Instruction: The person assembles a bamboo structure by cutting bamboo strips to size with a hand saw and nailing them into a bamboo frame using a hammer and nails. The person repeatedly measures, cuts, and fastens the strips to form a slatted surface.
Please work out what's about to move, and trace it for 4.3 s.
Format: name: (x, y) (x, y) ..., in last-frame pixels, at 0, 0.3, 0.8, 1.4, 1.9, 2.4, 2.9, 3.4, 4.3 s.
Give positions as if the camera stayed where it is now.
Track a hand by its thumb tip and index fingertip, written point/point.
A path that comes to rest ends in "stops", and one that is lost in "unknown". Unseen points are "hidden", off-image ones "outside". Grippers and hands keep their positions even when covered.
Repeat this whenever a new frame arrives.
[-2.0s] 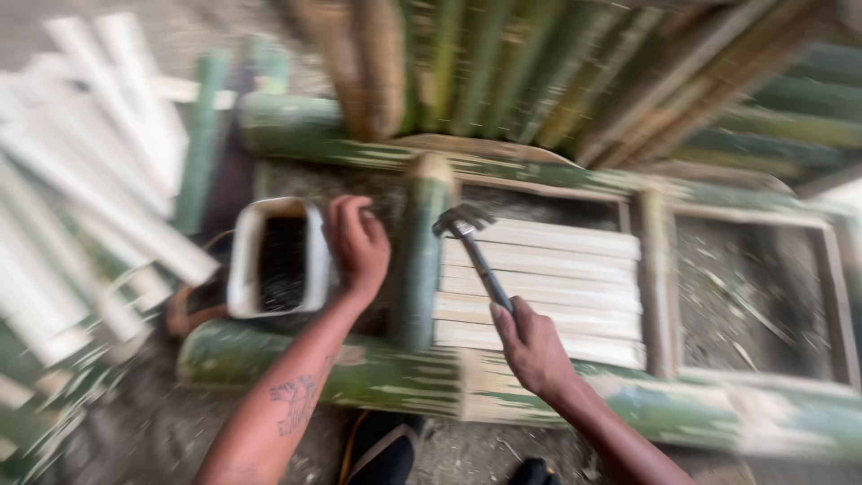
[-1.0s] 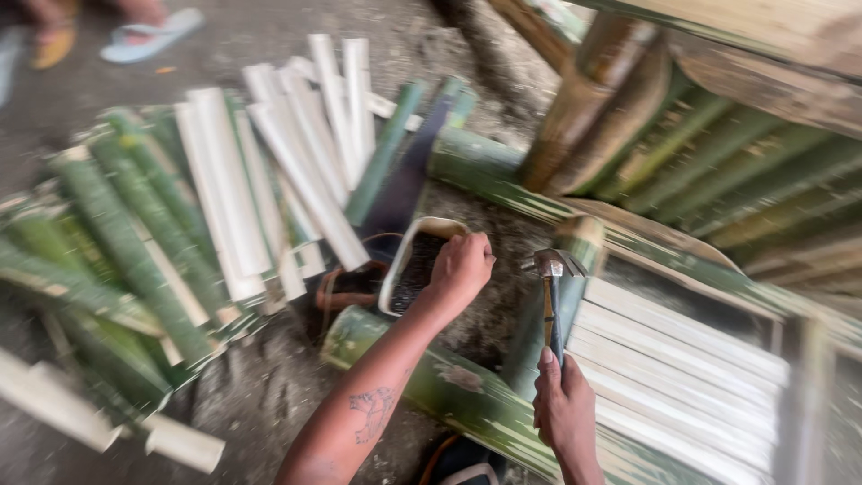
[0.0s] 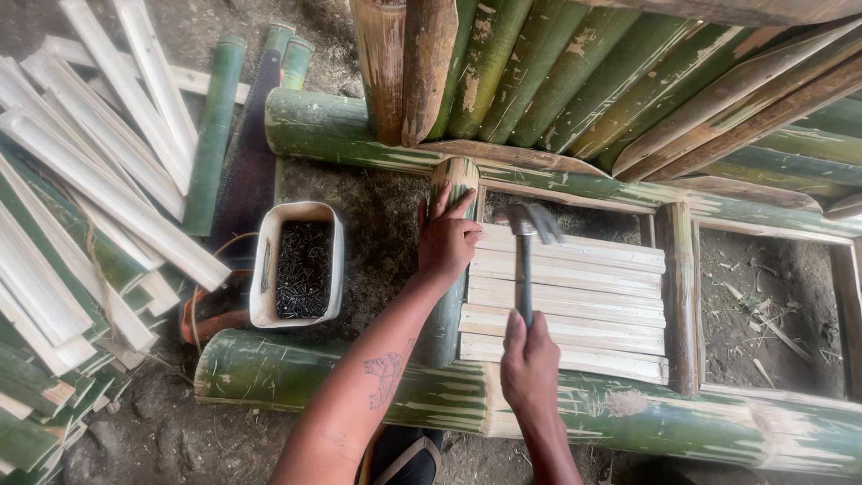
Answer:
claw hammer with yellow and black handle: (524, 286) (522, 283) (527, 290) (549, 291) (523, 280) (540, 314) stops
bamboo slat, pale inside and green outside: outside outside outside outside outside outside outside outside (633, 216)
left hand: (481, 231)/(482, 242) (481, 238)/(482, 230) (508, 291)/(527, 258) (537, 296)/(532, 245) (535, 292)/(534, 247) (390, 338)/(395, 318) (82, 394)/(12, 408) (146, 398)/(142, 397) (522, 204)/(519, 182)
right hand: (518, 311)/(509, 332) (517, 310)/(508, 335) (525, 312)/(510, 324) (531, 315)/(518, 325) (518, 309)/(516, 325) (434, 331)/(448, 306) (140, 448)/(136, 432) (180, 418)/(195, 397) (679, 209)/(669, 212)

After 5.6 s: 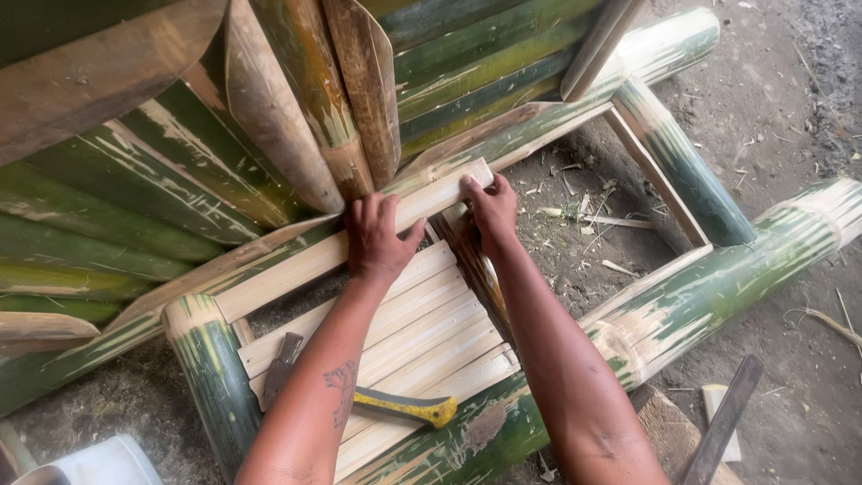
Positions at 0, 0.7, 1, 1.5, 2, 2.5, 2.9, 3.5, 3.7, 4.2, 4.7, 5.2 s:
machete with black handle: (721, 428) (721, 428) (721, 428) (708, 462) (662, 413) (675, 425) (670, 424) (672, 426) (844, 473) outside (672, 440) (693, 439)
bamboo slat, pale inside and green outside: (353, 242) (413, 253) (594, 376) (661, 474) (673, 479) (678, 481) outside outside outside outside outside (534, 462)
left hand: (429, 215)/(399, 191) (474, 235)/(430, 214) (605, 356)/(546, 334) (635, 450)/(597, 477) (645, 456)/(609, 483) (647, 460)/outside outside outside outside outside outside (539, 458)/(501, 447)
right hand: (464, 174)/(472, 174) (533, 184)/(534, 178) (640, 402)/(687, 402) outside outside outside outside outside outside outside outside outside

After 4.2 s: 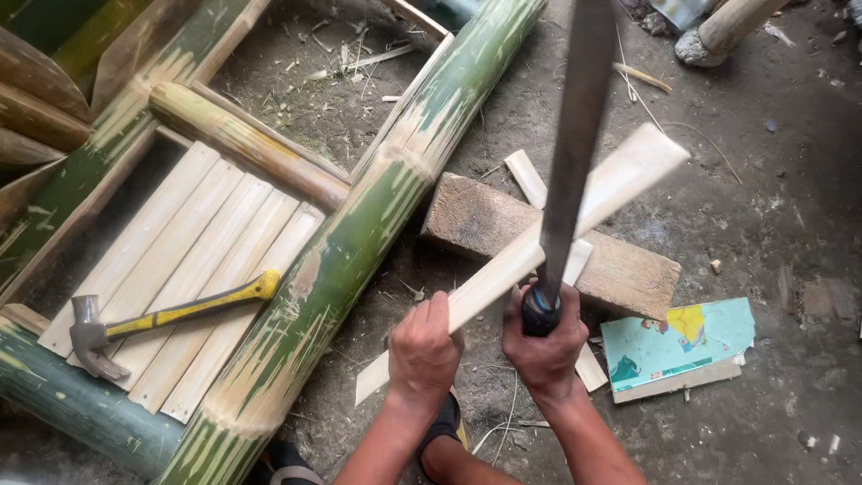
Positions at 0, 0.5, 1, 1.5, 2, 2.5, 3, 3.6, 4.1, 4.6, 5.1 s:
claw hammer with yellow and black handle: (175, 314) (175, 314) (175, 314) (175, 314) (175, 314) (111, 344) (96, 441) (212, 188) (225, 134) (195, 135) (199, 112)
machete with black handle: (570, 162) (491, 211) (483, 194) (474, 192) stops
bamboo slat, pale inside and green outside: (517, 260) (466, 276) (352, 274) (55, 226) (59, 224) (52, 216) stops
left hand: (442, 312)/(444, 312) (444, 317)/(439, 321) (376, 277)/(356, 291) (133, 198)/(85, 162) (51, 295)/(49, 282) outside outside (102, 186)/(112, 184) (158, 123)/(154, 120) (173, 121)/(169, 124) (183, 144)/(147, 114)
right hand: (508, 294)/(527, 280) (488, 291)/(502, 278) (464, 274)/(481, 242) (188, 178)/(141, 158) (191, 175)/(151, 139) (120, 356)/(114, 338) (119, 457)/(153, 432) (222, 211)/(234, 205) (239, 158)/(255, 176) (218, 162)/(239, 169) (219, 148)/(237, 158)

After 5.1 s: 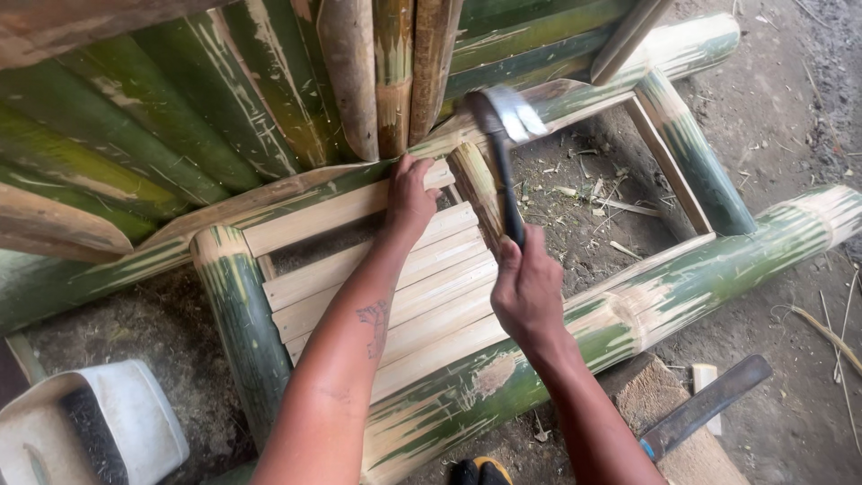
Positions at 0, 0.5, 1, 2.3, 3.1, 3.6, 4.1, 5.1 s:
claw hammer with yellow and black handle: (509, 202) (485, 220) (312, 306) (305, 269) (302, 272) (306, 259) (313, 257) (229, 332)
left hand: (441, 189)/(436, 155) (442, 187)/(436, 151) (187, 307)/(186, 292) (249, 231)/(250, 225) (266, 233)/(262, 235) (374, 252)/(334, 210) (368, 255)/(330, 209) (137, 396)/(139, 390)
right hand: (507, 239)/(505, 248) (488, 242)/(497, 251) (335, 319)/(350, 335) (326, 288)/(347, 301) (326, 291)/(345, 306) (335, 301)/(339, 298) (340, 287)/(338, 278) (268, 347)/(296, 351)

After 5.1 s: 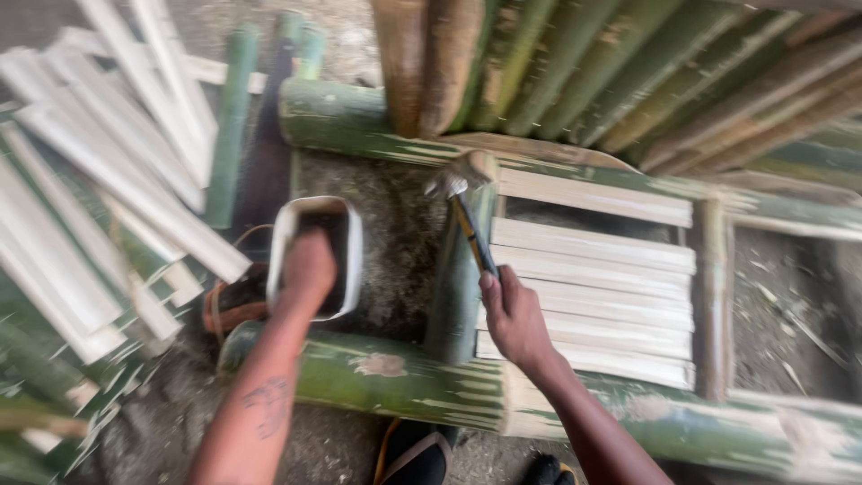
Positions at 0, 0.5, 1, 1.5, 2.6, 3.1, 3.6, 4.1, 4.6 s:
claw hammer with yellow and black handle: (477, 245) (448, 279) (626, 244) (636, 254) (619, 241) (609, 297) (556, 355) stops
narrow bamboo slat, pale inside and green outside: (27, 418) (27, 418) (27, 418) (27, 418) (27, 418) (27, 418) (27, 418) (27, 418) outside
left hand: (325, 245)/(326, 242) (343, 233)/(339, 237) (569, 185)/(569, 184) (583, 189)/(579, 189) (560, 218)/(554, 187) (543, 232)/(545, 204) (424, 312)/(428, 305) (180, 399)/(185, 386) (79, 359)/(62, 378)
right hand: (487, 274)/(490, 289) (459, 302)/(463, 323) (625, 266)/(617, 285) (636, 287)/(625, 301) (617, 274)/(614, 285) (609, 335)/(602, 340) (476, 422)/(471, 399) (167, 432)/(176, 411) (178, 449)/(193, 436)

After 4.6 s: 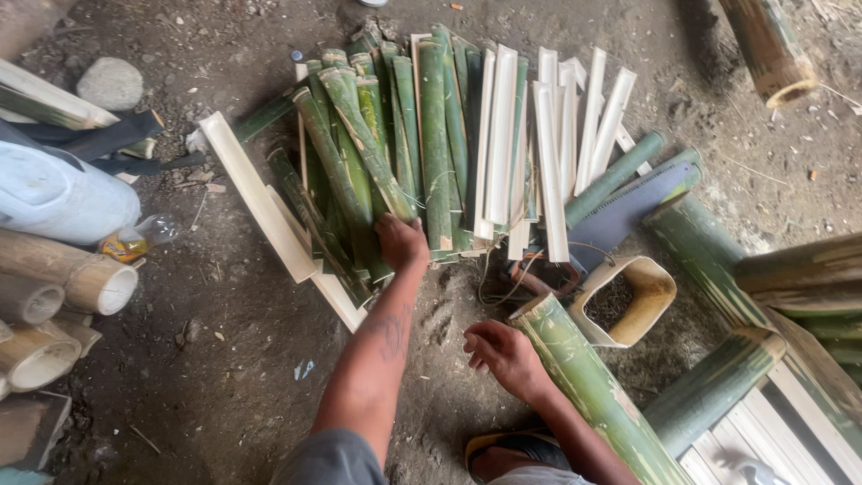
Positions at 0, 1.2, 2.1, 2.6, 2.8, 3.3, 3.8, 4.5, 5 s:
narrow bamboo slat, pale inside and green outside: (370, 151) outside outside outside outside outside outside outside outside
left hand: (414, 221)/(390, 221) (759, 429)/(797, 436) outside outside outside outside outside outside outside
right hand: (472, 338)/(468, 336) outside outside outside outside outside outside outside outside

